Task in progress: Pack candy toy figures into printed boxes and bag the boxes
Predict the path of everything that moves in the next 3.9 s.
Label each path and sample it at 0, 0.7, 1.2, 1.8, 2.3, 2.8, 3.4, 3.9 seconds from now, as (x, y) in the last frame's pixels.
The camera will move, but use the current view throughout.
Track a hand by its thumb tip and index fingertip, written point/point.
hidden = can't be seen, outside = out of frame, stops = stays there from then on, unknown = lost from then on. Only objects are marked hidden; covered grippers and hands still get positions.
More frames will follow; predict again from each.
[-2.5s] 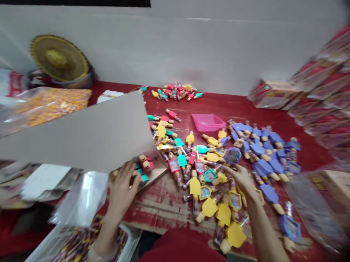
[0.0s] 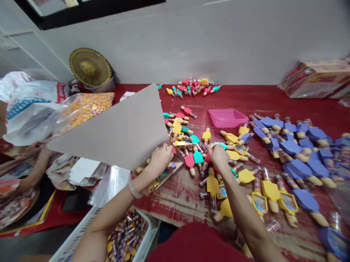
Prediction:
red candy toy figure: (208, 156) (219, 152) (219, 155) (183, 160) (176, 161) (174, 162) hidden hidden
right hand: (204, 147)/(209, 148) (219, 151)/(225, 148) (223, 151)/(223, 146) (178, 158)/(182, 157) (175, 163)/(176, 158) (171, 163)/(176, 159) (169, 158)/(172, 146) (198, 167)/(196, 161)

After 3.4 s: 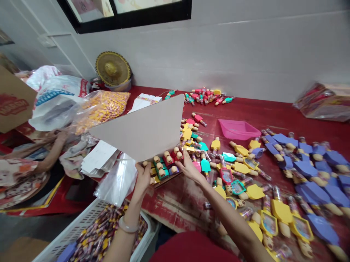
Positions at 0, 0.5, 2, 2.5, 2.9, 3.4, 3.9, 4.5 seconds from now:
pink printed display box: (159, 151) (159, 150) (164, 163) (167, 165) (168, 163) (165, 164) (165, 163) (195, 191)
red candy toy figure: (197, 167) (205, 169) hidden hidden hidden hidden hidden hidden
left hand: (148, 163)/(143, 164) (149, 162)/(144, 162) (122, 176)/(137, 165) (154, 186)/(151, 186) (154, 183)/(152, 178) (154, 182)/(154, 179) (157, 156)/(156, 149) (135, 174)/(136, 172)
right hand: (179, 161)/(182, 149) (208, 174)/(205, 168) (207, 151)/(194, 157) (192, 175)/(189, 171) unknown

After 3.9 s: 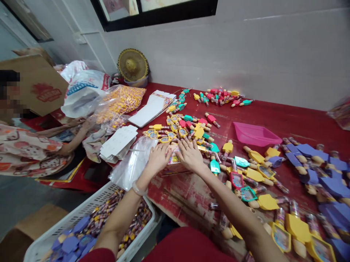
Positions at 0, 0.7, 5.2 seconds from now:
pink printed display box: (174, 158) (202, 188) hidden
left hand: (168, 150)/(167, 144) (145, 165)/(146, 163) unknown
right hand: (175, 152)/(178, 141) (172, 172)/(175, 165) unknown

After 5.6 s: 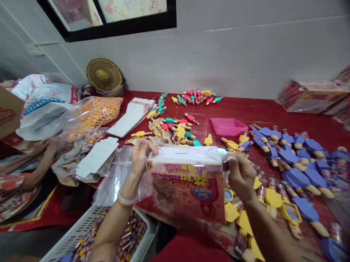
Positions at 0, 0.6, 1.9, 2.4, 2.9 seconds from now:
pink printed display box: (187, 186) (175, 178) stops
clear plastic bag: (186, 189) (177, 191) stops
left hand: (145, 137)/(147, 142) (163, 202)/(162, 205) (155, 219)/(154, 228) (155, 218)/(154, 229) (141, 207)/(145, 194)
right hand: (228, 158)/(223, 166) (208, 208)/(202, 206) (190, 237)/(189, 238) (172, 243)/(173, 247) (256, 231)/(243, 217)

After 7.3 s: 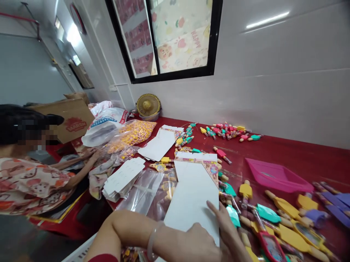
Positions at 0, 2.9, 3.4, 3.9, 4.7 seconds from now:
printed folding box with white lid: (189, 207) (256, 223) (226, 230) (257, 223) (211, 205)
flat white box blank: (196, 166) (167, 196) stops
left hand: outside/(206, 258) (215, 204)/(209, 185) (233, 246)/(220, 181) (215, 200)/(207, 182) outside/(228, 225)

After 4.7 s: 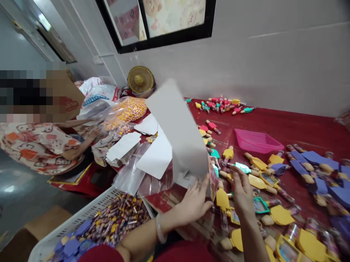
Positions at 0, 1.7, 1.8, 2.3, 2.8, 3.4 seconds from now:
printed folding box with white lid: (189, 156) (191, 151) (191, 144) stops
brown cardboard insert: hidden (143, 147) (155, 163) (185, 189) (200, 193) (193, 183)
left hand: (211, 201)/(205, 174) (119, 160)/(123, 156) (144, 181)/(148, 179) (184, 182)/(180, 177) (191, 183)/(182, 167) (179, 172)/(179, 173)
right hand: (233, 173)/(230, 167) (186, 183)/(189, 168) (176, 176)/(186, 163) (187, 177)/(185, 177) (198, 185)/(202, 186) (219, 179)/(215, 175)

